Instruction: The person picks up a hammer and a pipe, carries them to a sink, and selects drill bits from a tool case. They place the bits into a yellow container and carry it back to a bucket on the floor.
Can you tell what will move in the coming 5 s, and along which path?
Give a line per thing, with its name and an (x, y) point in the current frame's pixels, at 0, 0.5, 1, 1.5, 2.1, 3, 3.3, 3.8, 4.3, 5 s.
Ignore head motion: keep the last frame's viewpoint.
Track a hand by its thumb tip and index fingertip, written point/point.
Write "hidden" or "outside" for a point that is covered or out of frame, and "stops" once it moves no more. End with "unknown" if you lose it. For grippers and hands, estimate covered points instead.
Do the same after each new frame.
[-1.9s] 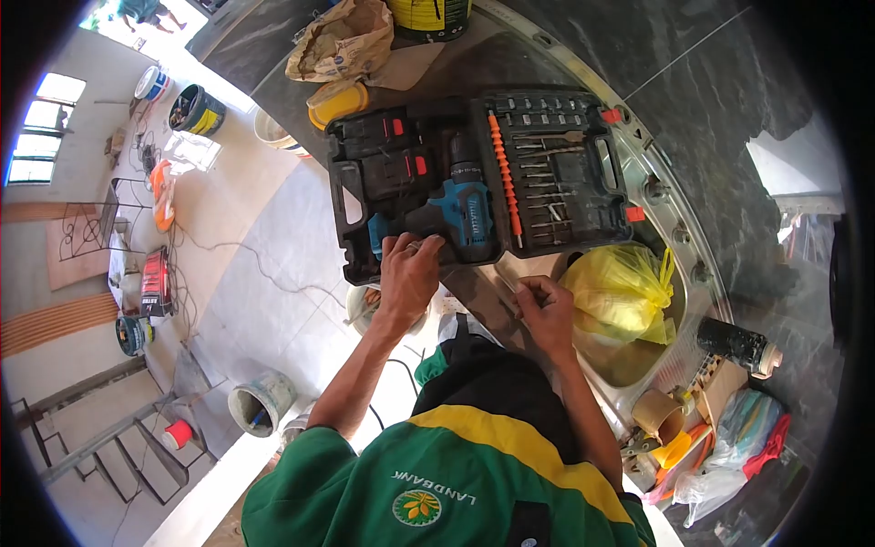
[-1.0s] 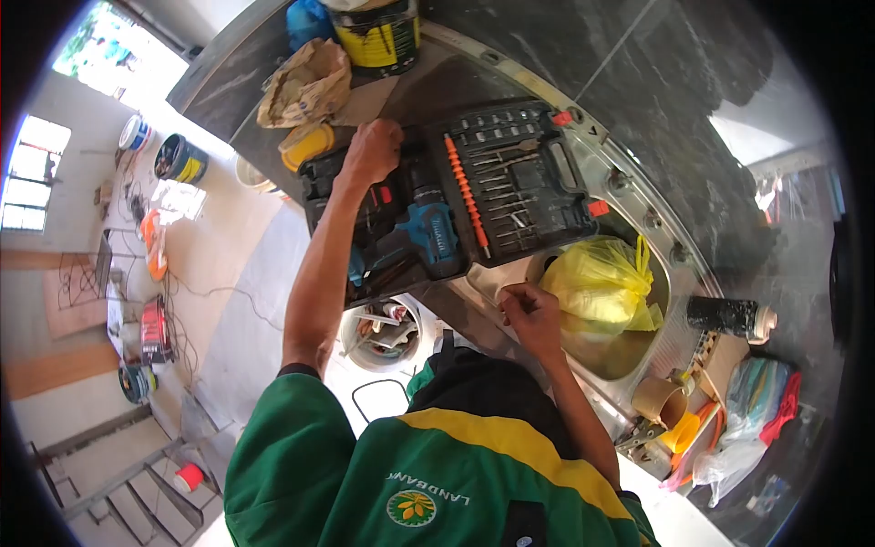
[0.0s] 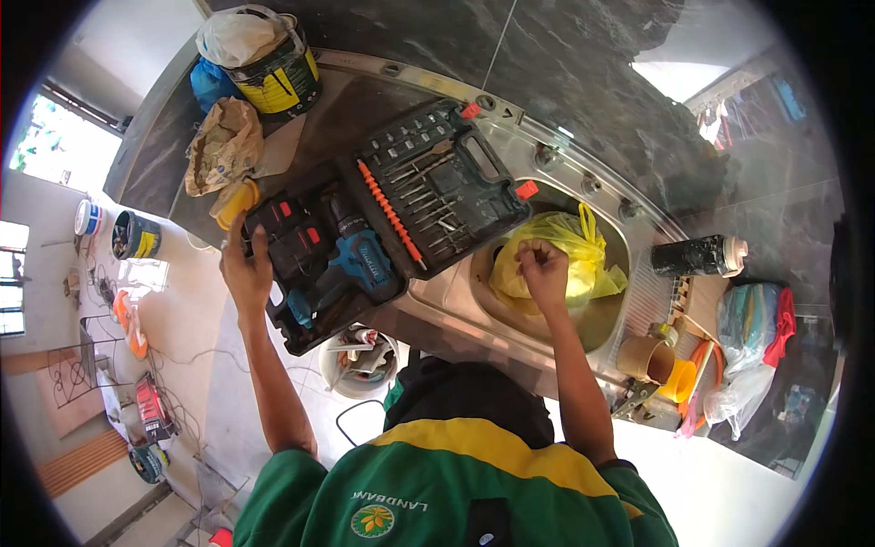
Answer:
left hand: (260, 229)/(247, 208) (326, 259)/(291, 232) (307, 261)/(289, 242) (296, 270)/(283, 252) (291, 278)/(240, 268) (410, 227)/(413, 209) (300, 212)/(294, 220) (272, 229)/(262, 222) (305, 272)/(269, 257) (297, 255)/(258, 245)
right hand: (521, 248)/(516, 249) (517, 232)/(519, 231) (524, 191)/(511, 196) (523, 194)/(510, 201) (529, 189)/(524, 185) (523, 192)/(521, 192) (525, 192)/(519, 190) (536, 189)/(525, 191) (528, 187)/(529, 189) (533, 178)/(525, 186)

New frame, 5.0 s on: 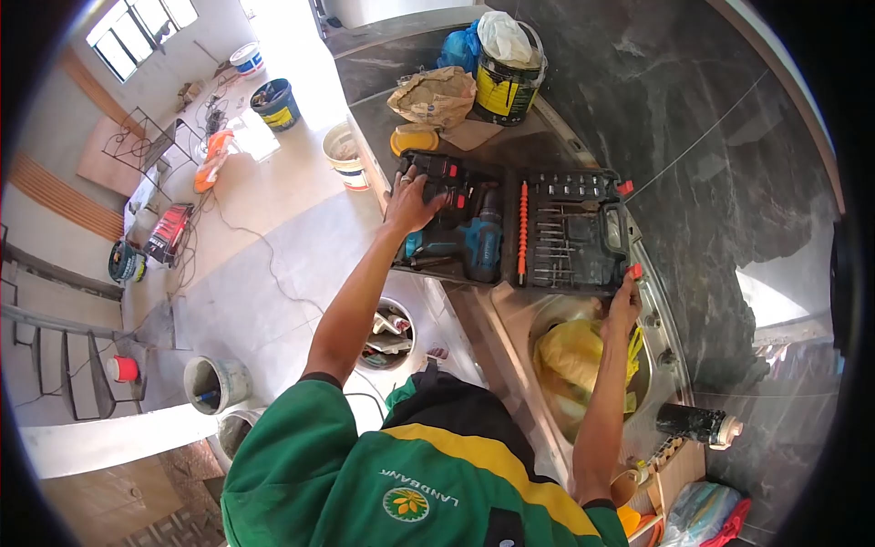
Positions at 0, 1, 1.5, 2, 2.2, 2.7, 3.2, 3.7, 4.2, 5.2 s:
left hand: (441, 204)/(418, 174) (452, 184)/(452, 179) (474, 200)/(461, 188) (456, 186)/(457, 187) (453, 185)/(456, 185) (455, 184)/(454, 179) (443, 186)/(447, 183) (434, 198)/(442, 185) (442, 200)/(448, 177) (461, 195)/(463, 185)
right hand: (629, 271)/(619, 276) (616, 275)/(613, 279) (602, 287)/(603, 290) (451, 222)/(459, 212) (444, 220)/(448, 210) (460, 218)/(471, 211) (477, 204)/(479, 201) (455, 221)/(468, 214) (455, 216)/(470, 210) (461, 222)/(476, 207)

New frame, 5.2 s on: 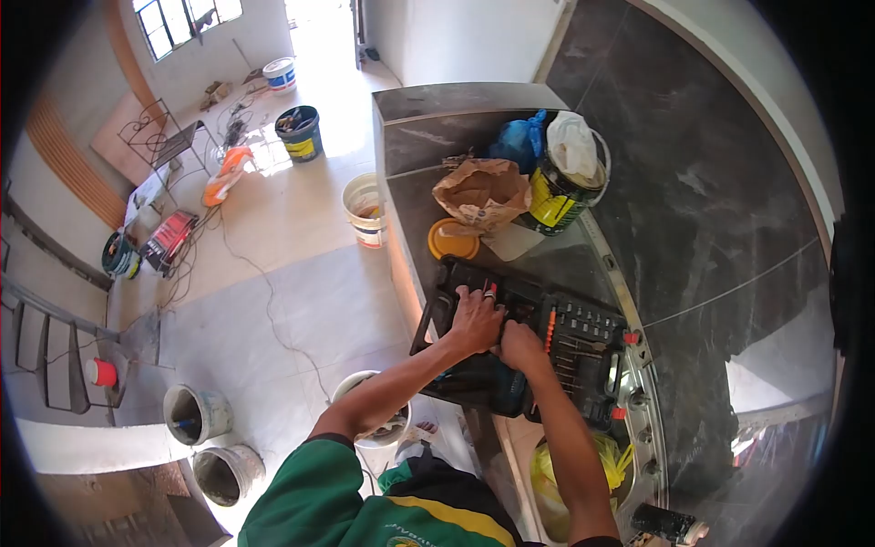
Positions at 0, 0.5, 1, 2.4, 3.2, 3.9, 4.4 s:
left hand: (498, 325)/(501, 310) (496, 323)/(497, 310) (483, 319)/(494, 303) (503, 332)/(508, 309) outside outside outside
right hand: (492, 350)/(509, 334) (500, 345)/(514, 328) (501, 317)/(497, 320) (568, 531)/(574, 521) outside outside outside

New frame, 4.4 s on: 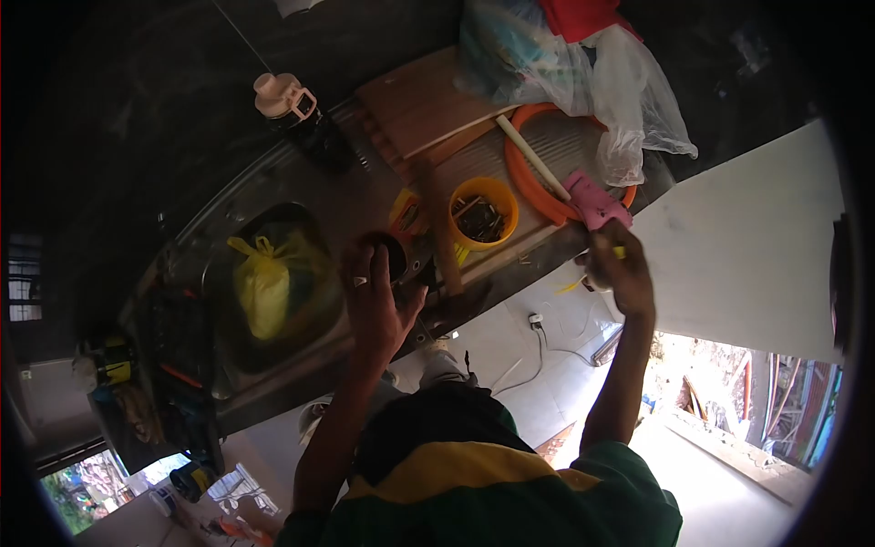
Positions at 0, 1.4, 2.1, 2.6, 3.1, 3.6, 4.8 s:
yellow plastic container: (483, 213) (315, 529) outside outside outside (181, 535) outside
round yellow lid: (160, 431) (160, 431) (160, 431) (164, 418) (165, 437) (161, 506) outside
brown pipe piece with belt: (379, 260) (356, 319) stops
small tape measure with yellow tape: (602, 268) (238, 477) (200, 443) (182, 425) stops
left hand: (421, 290)/(383, 247) (300, 541)/(288, 519) outside outside outside/(209, 537) (193, 535)/(183, 524) (176, 544)/(174, 535)
right hand: (593, 244)/(593, 242) (247, 504)/(223, 479) (165, 448)/(154, 438) (167, 421)/(168, 414) (168, 436)/(169, 420) (174, 507)/(163, 483) (172, 544)/(163, 535)

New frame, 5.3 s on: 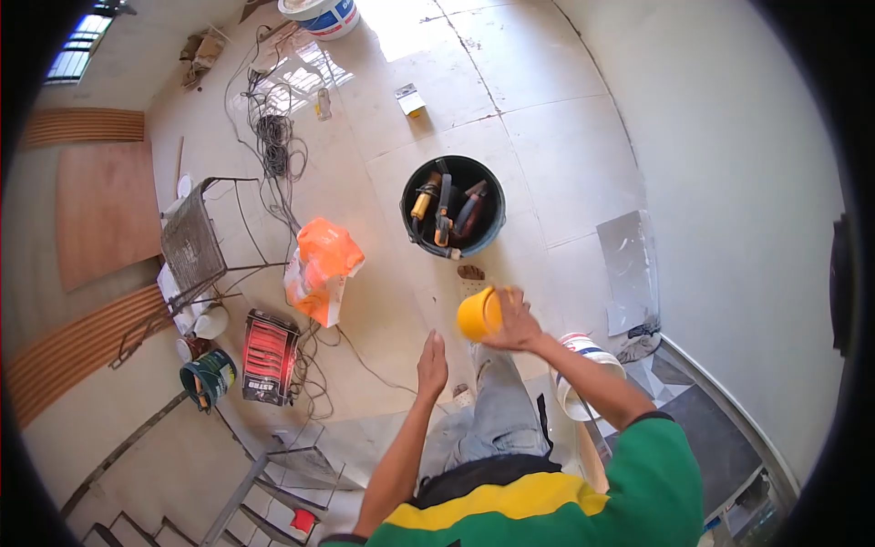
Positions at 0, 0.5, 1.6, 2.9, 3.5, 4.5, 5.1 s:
yellow plastic container: (477, 316) (470, 178) (480, 188) stops
round yellow lid: (492, 310) (471, 175) (482, 184) stops
left hand: (438, 340)/(433, 331) (407, 411)/(406, 414) (439, 407)/(436, 395) outside outside outside outside
right hand: (482, 339)/(494, 280) (470, 206)/(464, 168) (481, 493)/(479, 493) outside outside outside outside

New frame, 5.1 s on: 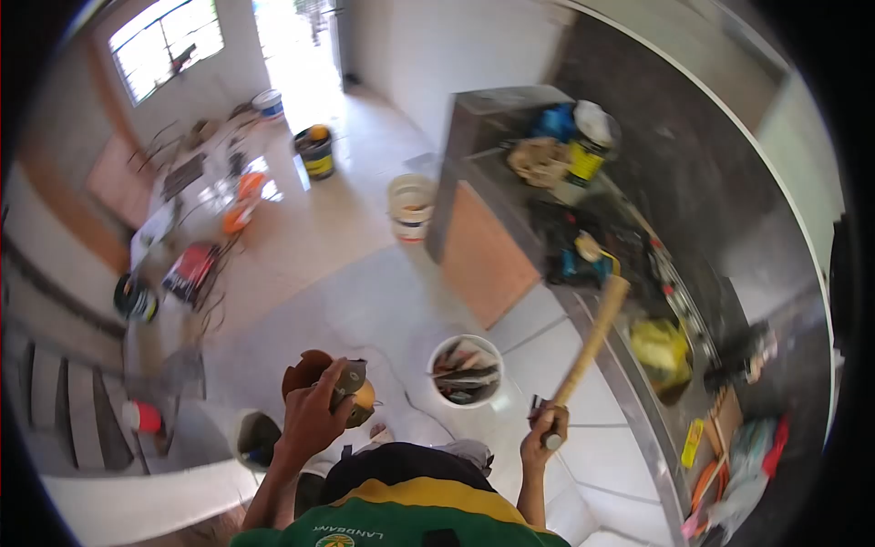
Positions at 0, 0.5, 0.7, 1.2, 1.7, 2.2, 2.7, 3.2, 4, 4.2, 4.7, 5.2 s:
wooden-handled claw hammer: (580, 366) (381, 306) (366, 264) (319, 149) (306, 117) (314, 117) (312, 107) (309, 121) (313, 121) (315, 125) (314, 132) (319, 142)
brown pipe piece with belt: (328, 388) (224, 336) (219, 272) (236, 167) (235, 127) (241, 104) (261, 96) (263, 96) stops
left hand: (356, 401)/(348, 361) (235, 330)/(227, 310) (230, 268)/(224, 248) (238, 160)/(226, 151) (239, 122)/(237, 121) (244, 104)/(242, 105) (262, 95)/(259, 96) stops
right hand: (551, 411)/(546, 412) (392, 317)/(393, 323) (369, 266)/(370, 271) (322, 145)/(322, 150) (309, 112)/(310, 118) (319, 112)/(318, 118) (315, 106)/(314, 111) (308, 121)/(308, 125) (313, 121)/(317, 125) (317, 125)/(317, 129) (311, 133)/(315, 136) (316, 141)/(324, 146)

